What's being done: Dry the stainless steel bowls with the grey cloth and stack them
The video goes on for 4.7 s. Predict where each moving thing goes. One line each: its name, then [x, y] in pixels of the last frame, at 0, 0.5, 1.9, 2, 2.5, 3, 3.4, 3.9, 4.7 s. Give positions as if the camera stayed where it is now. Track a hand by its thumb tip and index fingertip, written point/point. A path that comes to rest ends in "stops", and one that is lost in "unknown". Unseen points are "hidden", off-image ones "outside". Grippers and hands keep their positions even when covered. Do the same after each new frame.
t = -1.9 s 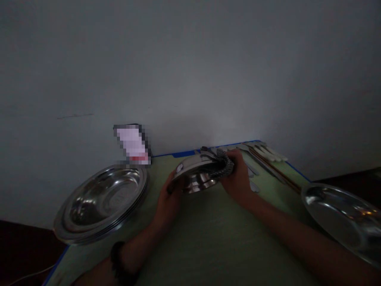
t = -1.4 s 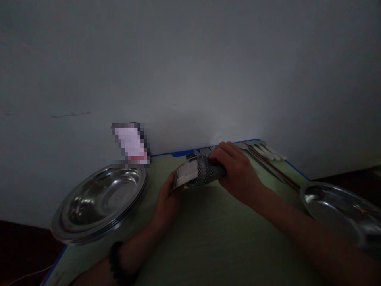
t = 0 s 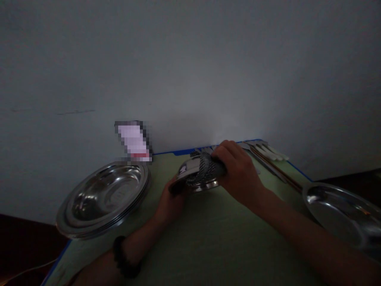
grey cloth: [210, 167] [220, 158] [216, 159] [217, 159] [214, 162] [210, 161] [210, 162] stops
right hand: [218, 164]/[212, 166] [217, 164]/[219, 159] [209, 163]/[218, 157] [209, 163]/[218, 157] [209, 165]/[216, 158] [209, 167]/[214, 161] stops

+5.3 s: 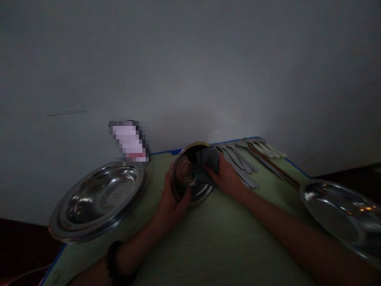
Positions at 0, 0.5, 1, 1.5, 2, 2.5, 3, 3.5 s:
small stainless steel bowl: [193, 173] [189, 166] [194, 156] [197, 165] [184, 161] [187, 167] [189, 170] [185, 180]
grey cloth: [208, 163] [207, 163] [216, 145] [214, 144] [233, 121] [183, 173] [185, 175] [194, 177]
left hand: [192, 187]/[179, 160] [192, 186]/[166, 161] [198, 194]/[168, 162] [189, 188]/[201, 185] [167, 168]/[177, 178] [174, 183]/[177, 178] [174, 180]/[175, 173] [164, 167]/[177, 163]
right hand: [206, 166]/[211, 159] [201, 168]/[213, 158] [215, 149]/[220, 146] [216, 143]/[220, 146] [247, 120]/[238, 122] [183, 188]/[177, 157] [188, 176]/[181, 156] [201, 170]/[199, 154]

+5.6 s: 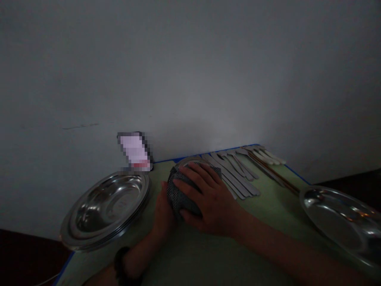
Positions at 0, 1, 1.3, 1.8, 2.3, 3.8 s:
grey cloth: [186, 189] [200, 184] [197, 189] [185, 195] [200, 185] [206, 184]
right hand: [182, 212]/[173, 183] [204, 178]/[201, 162] [197, 190]/[198, 167] [183, 215]/[177, 187] [205, 177]/[202, 161] [203, 191]/[201, 164]

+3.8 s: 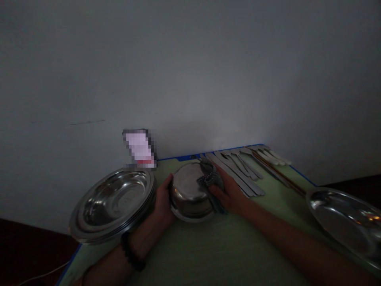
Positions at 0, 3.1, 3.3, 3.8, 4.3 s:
small stainless steel bowl: [193, 191] hidden [200, 202] stops
grey cloth: [211, 182] [192, 203] [195, 202] [196, 199] [200, 195]
right hand: [208, 189]/[206, 163] [187, 199]/[185, 176] [192, 191]/[190, 172] [188, 200]/[192, 170] [195, 188]/[194, 168]

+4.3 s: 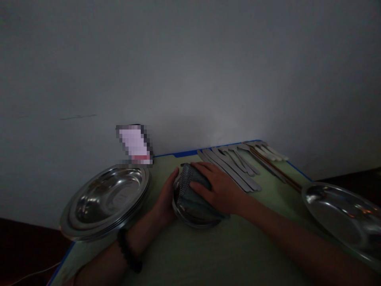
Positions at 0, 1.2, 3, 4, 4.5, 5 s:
small stainless steel bowl: [197, 199] [198, 198] [199, 198] [194, 191] stops
grey cloth: [195, 191] [207, 182] [188, 189] [184, 193] [175, 181] [180, 172]
left hand: [182, 170]/[197, 172] [183, 172]/[198, 175] [178, 173]/[190, 171] [175, 179]/[186, 176] [172, 176]/[177, 173] [175, 171]/[186, 169]
right hand: [190, 184]/[190, 165] [206, 170]/[201, 166] [177, 178]/[179, 173] [183, 205]/[186, 175] [165, 174]/[174, 176] [173, 162]/[180, 170]

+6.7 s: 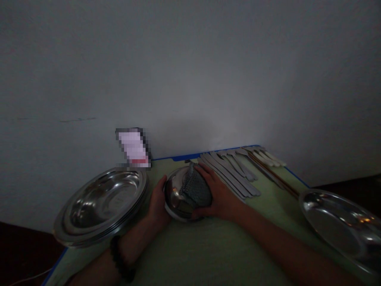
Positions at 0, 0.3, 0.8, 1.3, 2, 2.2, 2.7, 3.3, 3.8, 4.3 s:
small stainless steel bowl: [187, 194] [186, 192] [187, 191] [186, 190] [188, 187] [187, 188] [189, 195] [190, 197] [189, 195] [203, 226]
grey cloth: [197, 187] [195, 188] [194, 188] [187, 196] [188, 195] [191, 193] [206, 183] [208, 182] [208, 181] [203, 190]
left hand: [170, 177]/[183, 173] [170, 176]/[183, 172] [169, 175]/[182, 172] [169, 176]/[181, 173] [170, 175]/[180, 173] [171, 175]/[182, 172] [170, 175]/[181, 174] [170, 175]/[182, 175] [169, 175]/[180, 175] [186, 181]/[197, 183]
right hand: [191, 220]/[195, 167] [193, 212]/[194, 170] [190, 213]/[191, 174] [188, 211]/[180, 187] [188, 212]/[186, 178] [188, 205]/[191, 173] [208, 178]/[202, 171] [210, 173]/[203, 171] [210, 175]/[202, 171] [199, 179]/[203, 194]

